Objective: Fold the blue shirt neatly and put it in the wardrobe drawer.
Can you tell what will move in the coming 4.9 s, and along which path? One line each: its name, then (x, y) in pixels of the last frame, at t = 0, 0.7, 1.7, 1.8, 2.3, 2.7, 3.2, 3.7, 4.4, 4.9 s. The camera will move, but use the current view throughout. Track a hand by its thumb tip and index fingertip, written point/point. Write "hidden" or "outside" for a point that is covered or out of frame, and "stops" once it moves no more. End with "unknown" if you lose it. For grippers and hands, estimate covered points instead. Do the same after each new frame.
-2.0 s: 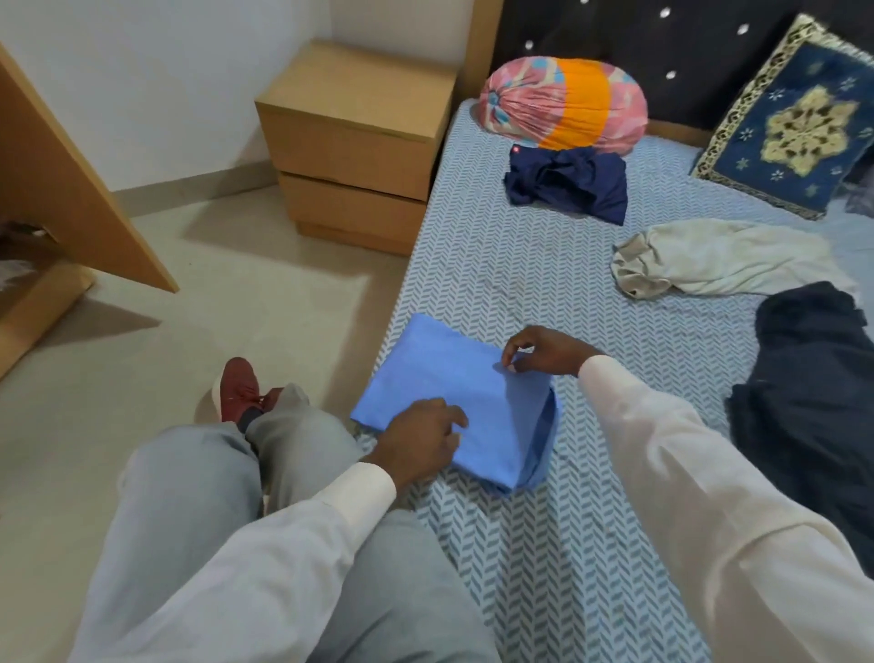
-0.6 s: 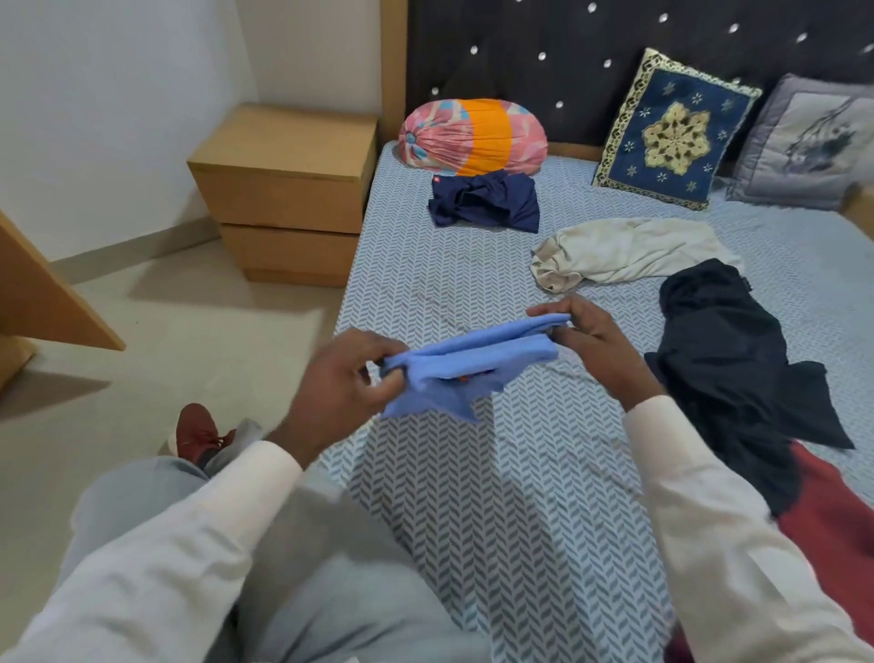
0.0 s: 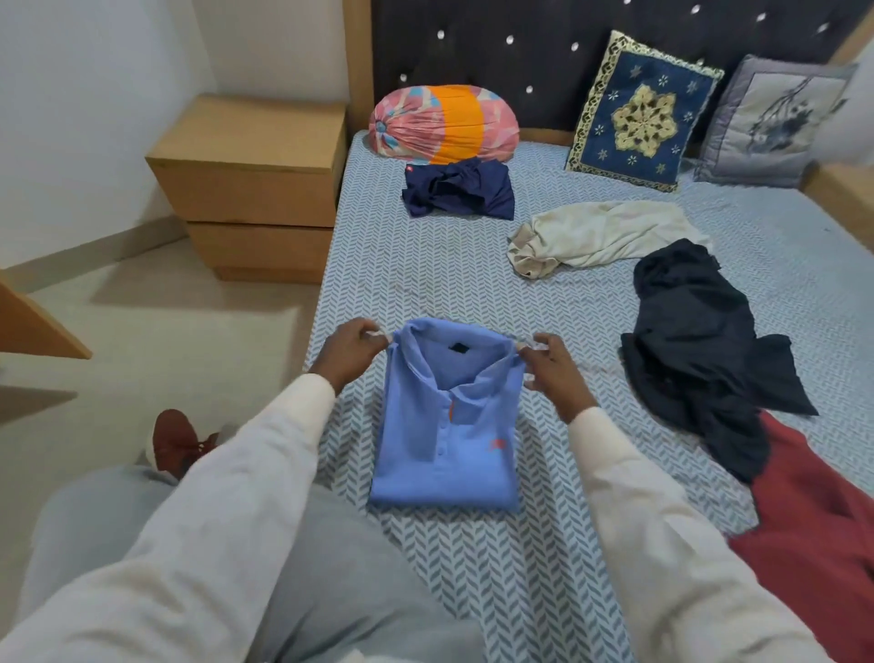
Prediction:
light blue polo shirt: (448, 417) (444, 435) stops
left hand: (392, 341)/(383, 338) (392, 490)/(370, 492) (389, 401)/(392, 406) (392, 396)/(396, 392) (396, 373)/(394, 387) (402, 365)/(397, 376) (391, 351)/(396, 356) (393, 362)/(388, 368) (424, 373)/(422, 350) (383, 416)/(372, 426)
right hand: (516, 352)/(526, 348) (487, 489)/(499, 489) (443, 487)/(443, 472) (438, 435)/(451, 421) (433, 433)/(425, 433) (415, 404)/(426, 407) (422, 414)/(434, 418) (478, 361)/(482, 364) (485, 389)/(481, 379) (498, 402)/(497, 396)

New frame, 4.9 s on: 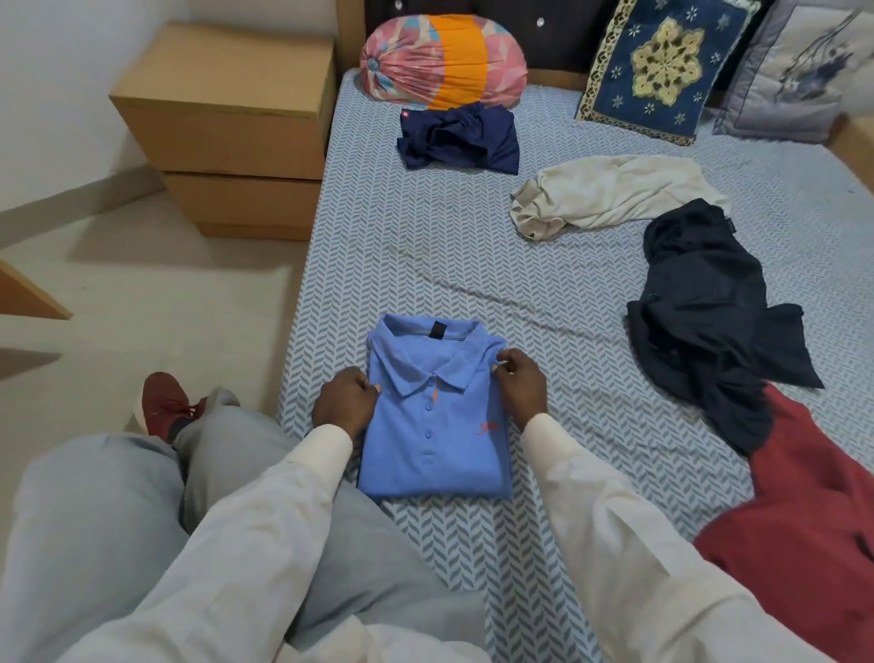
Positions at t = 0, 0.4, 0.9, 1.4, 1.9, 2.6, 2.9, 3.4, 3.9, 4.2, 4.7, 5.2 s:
light blue polo shirt: (436, 409) (434, 407) (436, 411) (434, 410) (435, 407) (431, 388) (357, 343) outside hidden hidden hidden hidden
left hand: (375, 386)/(363, 397) (377, 384)/(363, 400) (378, 468)/(357, 457) (381, 418)/(365, 421) (379, 394)/(370, 354) (400, 395)/(390, 332) (332, 366)/(319, 295) outside unknown
right hand: (496, 372)/(495, 366) (499, 356)/(504, 365) (502, 484)/(516, 484) (474, 419)/(489, 421) (475, 410)/(481, 358) (461, 408)/(472, 344) (402, 364)/(404, 296) (139, 232)/(121, 148) outside unknown

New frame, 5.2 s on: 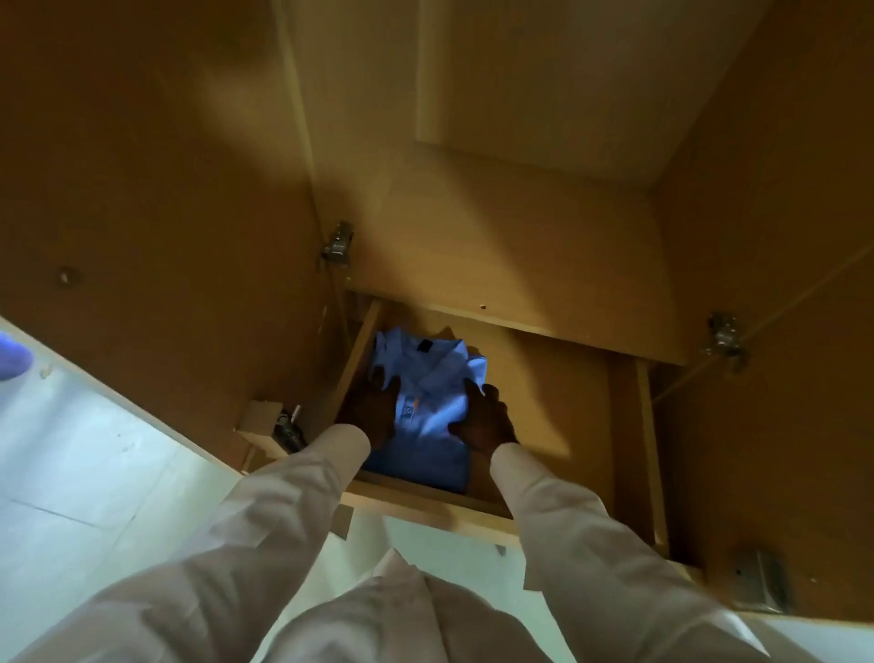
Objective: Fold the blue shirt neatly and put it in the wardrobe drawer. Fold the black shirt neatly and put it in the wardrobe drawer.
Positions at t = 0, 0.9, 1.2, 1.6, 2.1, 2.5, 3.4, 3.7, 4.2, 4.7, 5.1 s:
light blue polo shirt: (426, 407) (407, 407) (407, 407) (407, 407) hidden hidden hidden hidden hidden hidden hidden
left hand: (389, 418)/(397, 369) (480, 482)/(497, 476) outside outside outside outside outside outside outside unknown
right hand: (449, 427)/(462, 380) (507, 514)/(524, 484) outside outside outside outside outside outside outside outside outside

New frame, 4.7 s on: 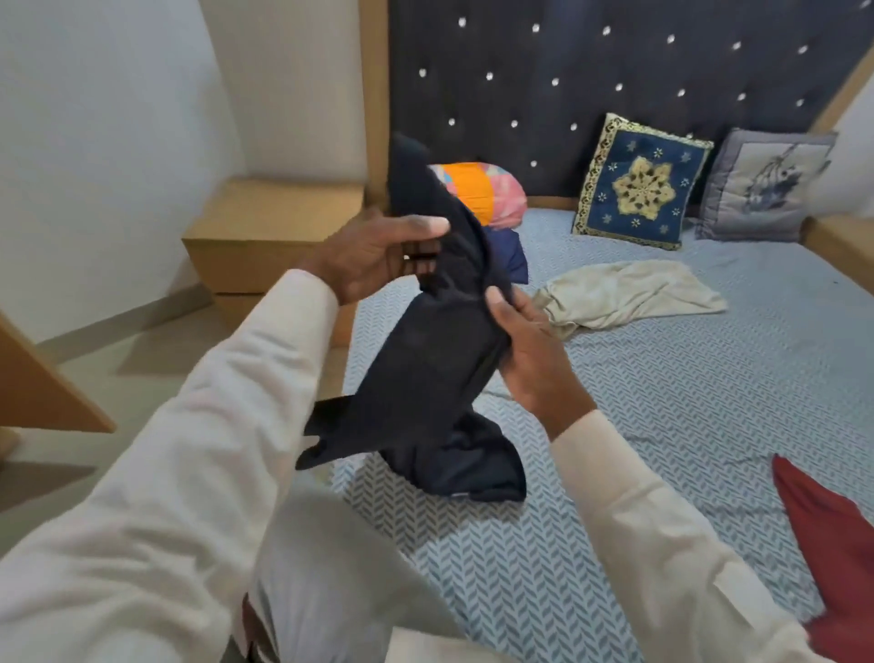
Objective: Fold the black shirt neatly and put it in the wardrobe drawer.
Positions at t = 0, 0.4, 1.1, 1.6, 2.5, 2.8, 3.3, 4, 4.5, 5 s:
black polo shirt: (426, 358) (497, 444) (499, 376) (481, 409) (501, 420) (495, 415) (502, 421) (501, 422) (493, 424) (484, 430)
left hand: (445, 231)/(455, 216) (457, 483)/(431, 438) (433, 331)/(413, 325) (431, 453)/(427, 441) (453, 504)/(451, 468) (413, 450)/(416, 454) (371, 421)/(378, 421) (398, 428)/(393, 421) (365, 409)/(371, 403) (349, 445)/(350, 441)
right hand: (485, 294)/(466, 282) (537, 452)/(570, 436) (572, 360)/(565, 369) (592, 384)/(594, 384) (492, 468)/(503, 421) (499, 444)/(498, 436) (436, 448)/(445, 450) (445, 440)/(429, 433) (541, 491)/(534, 477) (580, 505)/(593, 505)

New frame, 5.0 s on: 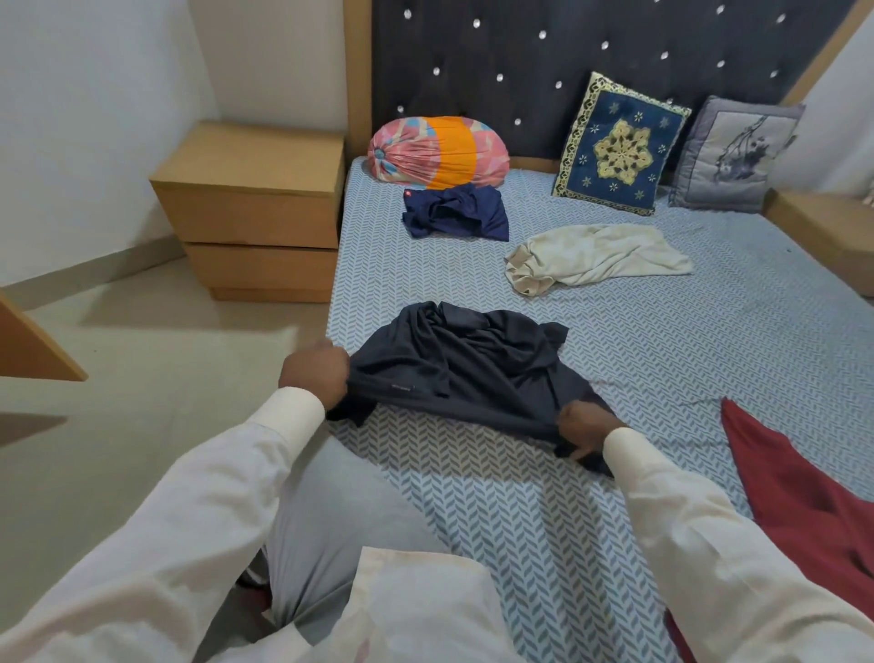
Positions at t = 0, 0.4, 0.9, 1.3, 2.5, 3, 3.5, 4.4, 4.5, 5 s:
black polo shirt: (464, 372) (464, 371) (479, 84) (500, 172) (465, 390) (475, 398) (470, 388) (489, 395) stops
left hand: (336, 378)/(337, 375) (347, 381)/(354, 383) outside (343, 178)/(345, 177) unknown
right hand: (551, 435)/(563, 437) (541, 423)/(555, 425) (637, 41)/outside (614, 189)/(610, 175) (605, 465)/(603, 456) (598, 483)/(599, 485) (610, 428)/(617, 434) (681, 444)/(688, 444) (672, 419)/(679, 415) (626, 329)/(619, 354)

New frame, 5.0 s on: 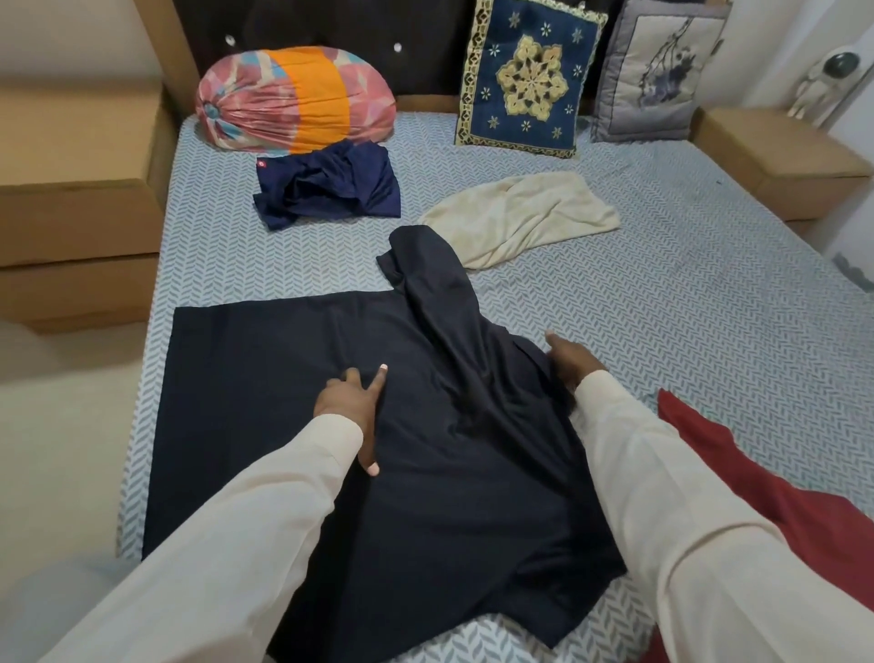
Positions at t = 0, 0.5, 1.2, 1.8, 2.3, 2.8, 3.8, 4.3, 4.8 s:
black polo shirt: (380, 451) (395, 441) (388, 421) (371, 419) (360, 424) (367, 425) (377, 426) (372, 439) (370, 475)
left hand: (374, 472)/(380, 364) (378, 432)/(381, 338) (375, 422)/(378, 323) (312, 340)/(285, 309) (279, 340)/(245, 296) (426, 422)/(418, 375) (420, 447)/(423, 409) (398, 522)/(400, 498) outside/(325, 658)
right hand: (544, 331)/(539, 361) (578, 330)/(584, 335) (494, 278)/(496, 274) (385, 304)/(390, 284) (386, 308)/(383, 280) (537, 378)/(541, 355) (584, 446)/(609, 461) (601, 532)/(611, 529) (626, 550)/(642, 524)

